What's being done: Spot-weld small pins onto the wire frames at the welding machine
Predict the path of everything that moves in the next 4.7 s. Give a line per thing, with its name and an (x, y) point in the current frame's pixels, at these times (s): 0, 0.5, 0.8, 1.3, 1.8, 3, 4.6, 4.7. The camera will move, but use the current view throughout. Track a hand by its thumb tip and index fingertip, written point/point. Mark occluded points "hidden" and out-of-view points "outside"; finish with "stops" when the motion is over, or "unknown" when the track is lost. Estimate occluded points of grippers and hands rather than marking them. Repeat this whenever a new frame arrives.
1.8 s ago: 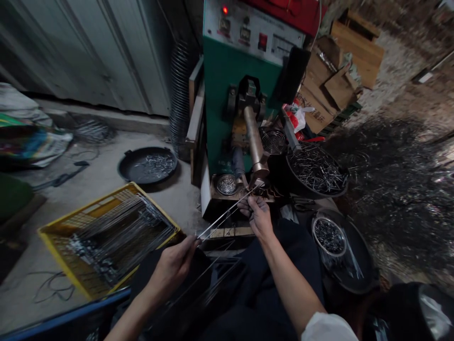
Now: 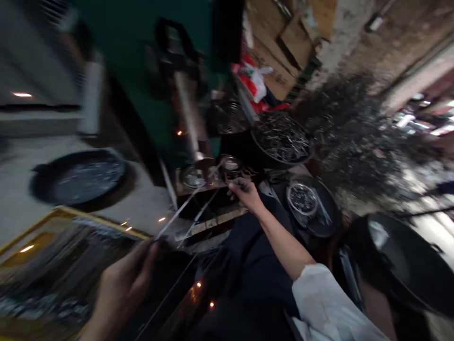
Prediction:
rectangular wire frame: (181, 216) (196, 207) (205, 201) (219, 193) (213, 188) (215, 175) hidden outside
small metal pin: hidden hidden hidden (228, 200) (211, 191) (216, 178) hidden hidden
right hand: (230, 184)/(230, 186) (293, 199)/(293, 196) (302, 198)/(302, 195) (228, 203)/(229, 206) (210, 194)/(213, 197) (217, 179)/(218, 185) (212, 278)/(215, 279) (212, 275)/(216, 276)

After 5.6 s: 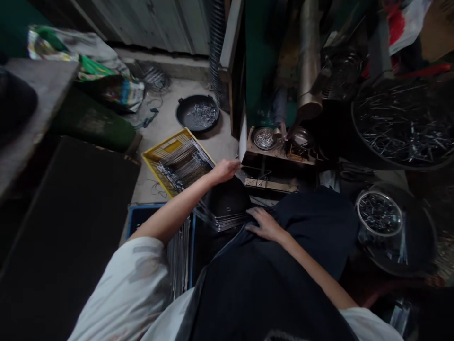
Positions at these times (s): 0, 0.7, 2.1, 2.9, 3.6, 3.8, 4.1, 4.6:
rectangular wire frame: hidden hidden hidden hidden (207, 212) (204, 208) (205, 203) (207, 200)
stack of wire frames: (226, 218) (228, 220) (225, 214) (225, 220) (206, 229) (200, 231) (204, 229) (204, 229)
left hand: (238, 163)/(232, 167) (230, 168)/(225, 175) (237, 225)/(235, 221) (209, 220)/(211, 212) (188, 203)/(194, 202) (192, 201)/(198, 200) (199, 203)/(206, 199) (181, 218)/(187, 217)
right hand: (245, 227)/(244, 213) (241, 204)/(234, 202) (262, 206)/(262, 203) (257, 213)/(255, 207) (226, 210)/(226, 207) (220, 209)/(216, 204) (219, 203)/(216, 200) (227, 194)/(228, 193)

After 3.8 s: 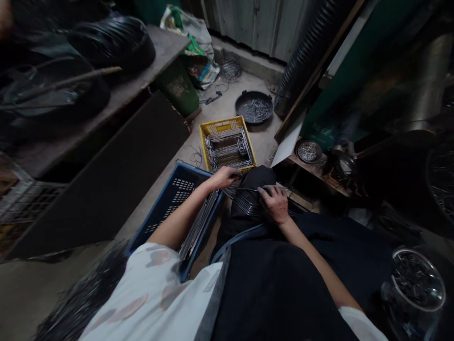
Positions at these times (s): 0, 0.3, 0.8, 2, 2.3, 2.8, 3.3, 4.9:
rectangular wire frame: (246, 189) (250, 185) (250, 183) (261, 182) (253, 183) (258, 187) (256, 179) hidden
left hand: (239, 178)/(242, 179) (245, 182)/(250, 182) (220, 188)/(224, 190) (223, 189)/(235, 184) (231, 190)/(236, 173) (234, 187)/(234, 182) (227, 192)/(233, 186) unknown
right hand: (260, 196)/(257, 189) (261, 190)/(259, 186) (274, 185)/(274, 184) (293, 173)/(293, 175) (274, 181)/(274, 181) (285, 185)/(285, 187) (277, 172)/(279, 175) outside

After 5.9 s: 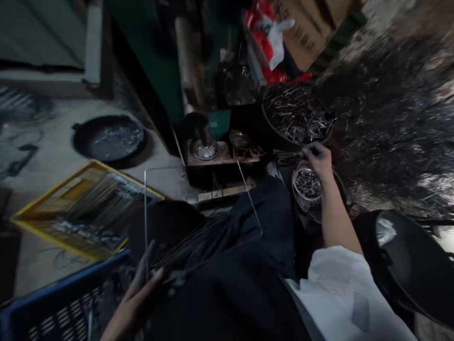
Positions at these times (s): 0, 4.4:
rectangular wire frame: (200, 213) (228, 204)
short bent wire piece: (301, 152) (203, 153)
right hand: (302, 151)/(302, 153) (220, 144)/(226, 149)

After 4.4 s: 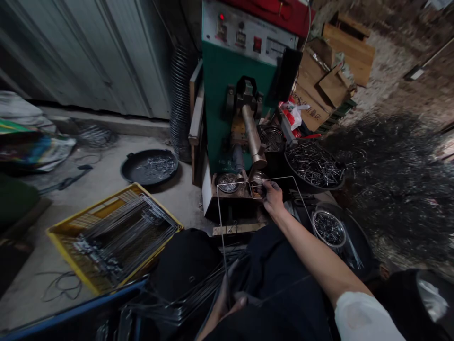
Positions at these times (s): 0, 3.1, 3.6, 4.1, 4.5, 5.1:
rectangular wire frame: (266, 232) hidden hidden (274, 237) (253, 228) (254, 216)
short bent wire piece: (248, 185) hidden hidden (270, 192) (248, 187) (249, 180)
straight metal rod: hidden hidden (363, 249) (303, 242) (255, 224) (257, 216)
right hand: (263, 179)/(267, 183) (347, 239)/(345, 243) (365, 251)/(360, 249) (340, 311)/(316, 278) (273, 286)/(259, 266) (273, 272)/(259, 254)

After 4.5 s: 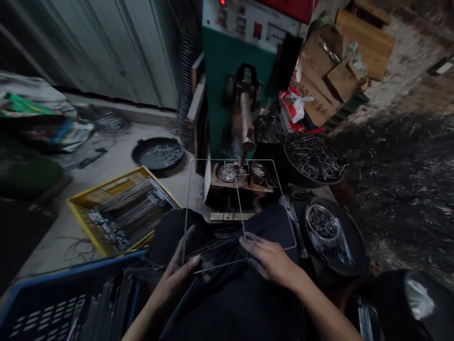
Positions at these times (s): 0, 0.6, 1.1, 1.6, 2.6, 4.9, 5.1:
rectangular wire frame: (238, 208) (240, 198) (240, 197) (240, 174) (235, 142) hidden (251, 201)
short bent wire piece: (236, 170) (238, 165) (237, 163) (237, 146) (228, 117) hidden hidden
straight metal rod: (240, 206) (243, 198) (243, 197) (243, 184) (235, 142) hidden hidden
small metal pin: hidden hidden hidden hidden hidden (334, 214) (309, 206)
left hand: (201, 255)/(192, 233) (206, 243)/(197, 224) (208, 236)/(197, 219) (210, 209)/(199, 192) (208, 166)/(199, 150) unknown
right hand: (250, 261)/(238, 241) (253, 250)/(240, 232) (252, 243)/(240, 226) (248, 216)/(243, 200) (247, 168)/(251, 158) (333, 211)/(332, 215) (304, 205)/(305, 208)

